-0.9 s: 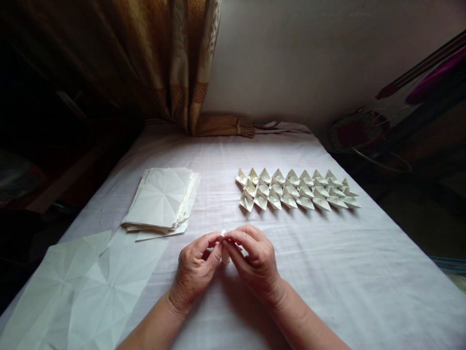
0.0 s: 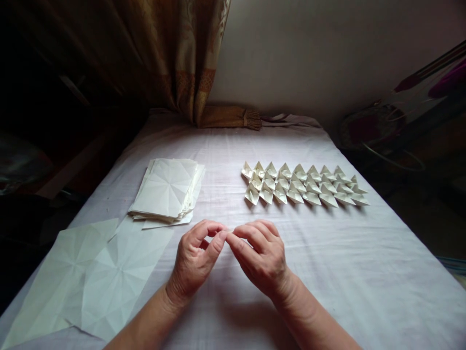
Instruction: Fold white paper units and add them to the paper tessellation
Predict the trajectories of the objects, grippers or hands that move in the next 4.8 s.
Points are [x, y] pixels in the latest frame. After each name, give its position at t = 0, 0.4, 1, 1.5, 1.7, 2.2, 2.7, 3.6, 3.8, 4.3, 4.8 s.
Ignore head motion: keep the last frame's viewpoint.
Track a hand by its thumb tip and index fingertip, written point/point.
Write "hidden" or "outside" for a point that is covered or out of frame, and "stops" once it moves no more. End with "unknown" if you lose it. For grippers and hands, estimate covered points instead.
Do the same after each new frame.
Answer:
small folded white paper unit: [226, 233] [232, 232] [230, 241] [231, 236] [231, 234] [232, 233] [232, 234] [232, 242] [233, 242] [237, 250] [237, 259]
left hand: [223, 235]/[225, 235] [223, 233]/[224, 237] [216, 251]/[223, 239] [214, 252]/[221, 253] [213, 252]/[221, 252] [217, 251]/[220, 252] [218, 251]/[219, 252] [224, 258]/[222, 260] [222, 253]/[218, 259] [217, 247]/[215, 253] [215, 269]/[228, 256]
right hand: [234, 240]/[222, 238] [236, 242]/[225, 241] [229, 258]/[223, 258] [225, 258]/[225, 258] [224, 252]/[225, 258] [227, 253]/[225, 256] [232, 254]/[228, 256] [247, 249]/[244, 238] [248, 249]/[244, 242] [256, 233]/[242, 218] [255, 254]/[246, 245]

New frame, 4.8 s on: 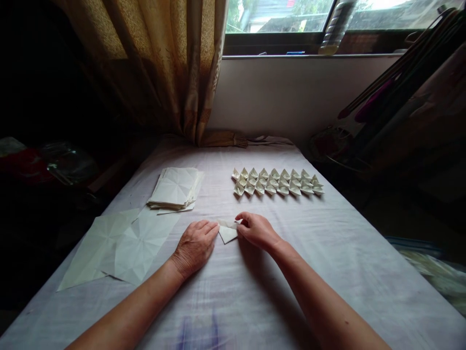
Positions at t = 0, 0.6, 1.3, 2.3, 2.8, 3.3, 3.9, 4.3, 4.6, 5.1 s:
small folded white paper unit: [228, 231] [230, 235] [231, 231] [231, 232] [229, 233] [228, 234] [230, 236] [231, 243] [230, 245] [229, 240]
left hand: [211, 238]/[221, 229] [230, 247]/[224, 233] [230, 260]/[229, 238] [228, 256]/[223, 233] [226, 255]/[223, 234] [218, 250]/[218, 234] [219, 228]/[222, 230] [219, 237]/[221, 239] [219, 241]/[220, 241] [219, 241]/[220, 244]
right hand: [240, 227]/[235, 222] [243, 238]/[239, 240] [244, 233]/[242, 234] [245, 232]/[244, 227] [244, 232]/[242, 234] [243, 236]/[236, 235] [244, 241]/[236, 235] [241, 249]/[236, 238] [236, 248]/[237, 241] [238, 245]/[239, 246]

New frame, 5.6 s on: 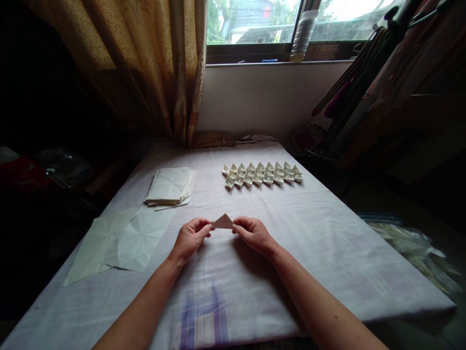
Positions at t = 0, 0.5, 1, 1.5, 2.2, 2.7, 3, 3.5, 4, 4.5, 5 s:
right hand: [233, 227]/[232, 232] [231, 224]/[230, 228] [235, 223]/[235, 225] [233, 220]/[233, 219] [232, 220]/[232, 219] [232, 219]/[237, 220] [231, 217]/[230, 220] [228, 221]/[229, 222] [230, 220]/[231, 228] [232, 217]/[234, 228] [226, 223]/[229, 229]

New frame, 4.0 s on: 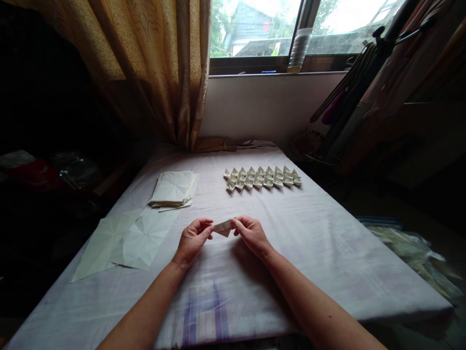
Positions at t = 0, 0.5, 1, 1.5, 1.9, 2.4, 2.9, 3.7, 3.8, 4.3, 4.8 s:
right hand: [231, 220]/[232, 229] [232, 217]/[234, 228] [227, 223]/[229, 230] [227, 225]/[230, 231] [227, 224]/[228, 230] [228, 224]/[227, 228] [229, 223]/[225, 225] [228, 228]/[222, 230] [229, 227]/[223, 229] [228, 225]/[221, 221] [229, 227]/[220, 222]

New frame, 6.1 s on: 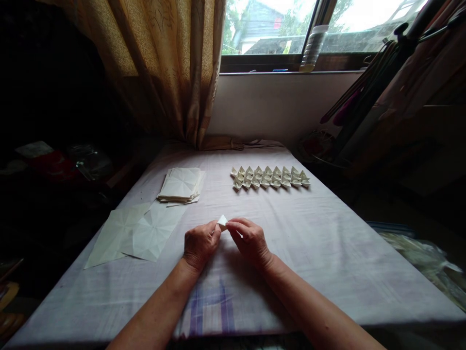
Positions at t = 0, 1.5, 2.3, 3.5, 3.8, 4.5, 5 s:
small folded white paper unit: [222, 223] [230, 229] [224, 219] [214, 198] [216, 201] [225, 210] [225, 212]
left hand: [217, 226]/[220, 230] [229, 230]/[231, 230] [222, 214]/[223, 222] [218, 199]/[217, 206] [217, 199]/[218, 205] [222, 229]/[229, 215] [221, 229]/[229, 216]
right hand: [231, 226]/[224, 227] [233, 220]/[230, 222] [224, 207]/[225, 213] [218, 195]/[219, 202] [220, 198]/[220, 203] [233, 208]/[226, 205] [232, 211]/[224, 206]

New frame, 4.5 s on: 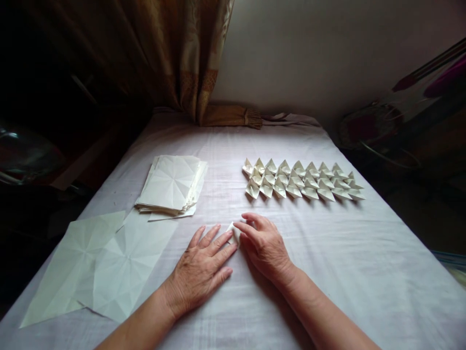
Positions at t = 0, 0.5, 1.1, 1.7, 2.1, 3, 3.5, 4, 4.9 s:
small folded white paper unit: [233, 234] [233, 237] [235, 232] [236, 235] [238, 247] [236, 250] [240, 252] [241, 251] [237, 250]
left hand: [227, 267]/[239, 245] [226, 265]/[239, 245] [229, 265]/[238, 244] [227, 264]/[236, 240] [230, 272]/[236, 249] [220, 268]/[229, 251] [232, 264]/[243, 248] [229, 261]/[241, 248] [226, 281]/[243, 267]
right hand: [245, 233]/[234, 225] [242, 235]/[232, 224] [248, 244]/[237, 240] [248, 247]/[238, 238] [251, 261]/[241, 251] [251, 275]/[237, 262] [251, 275]/[237, 262] [252, 277]/[237, 261] [254, 274]/[243, 253]

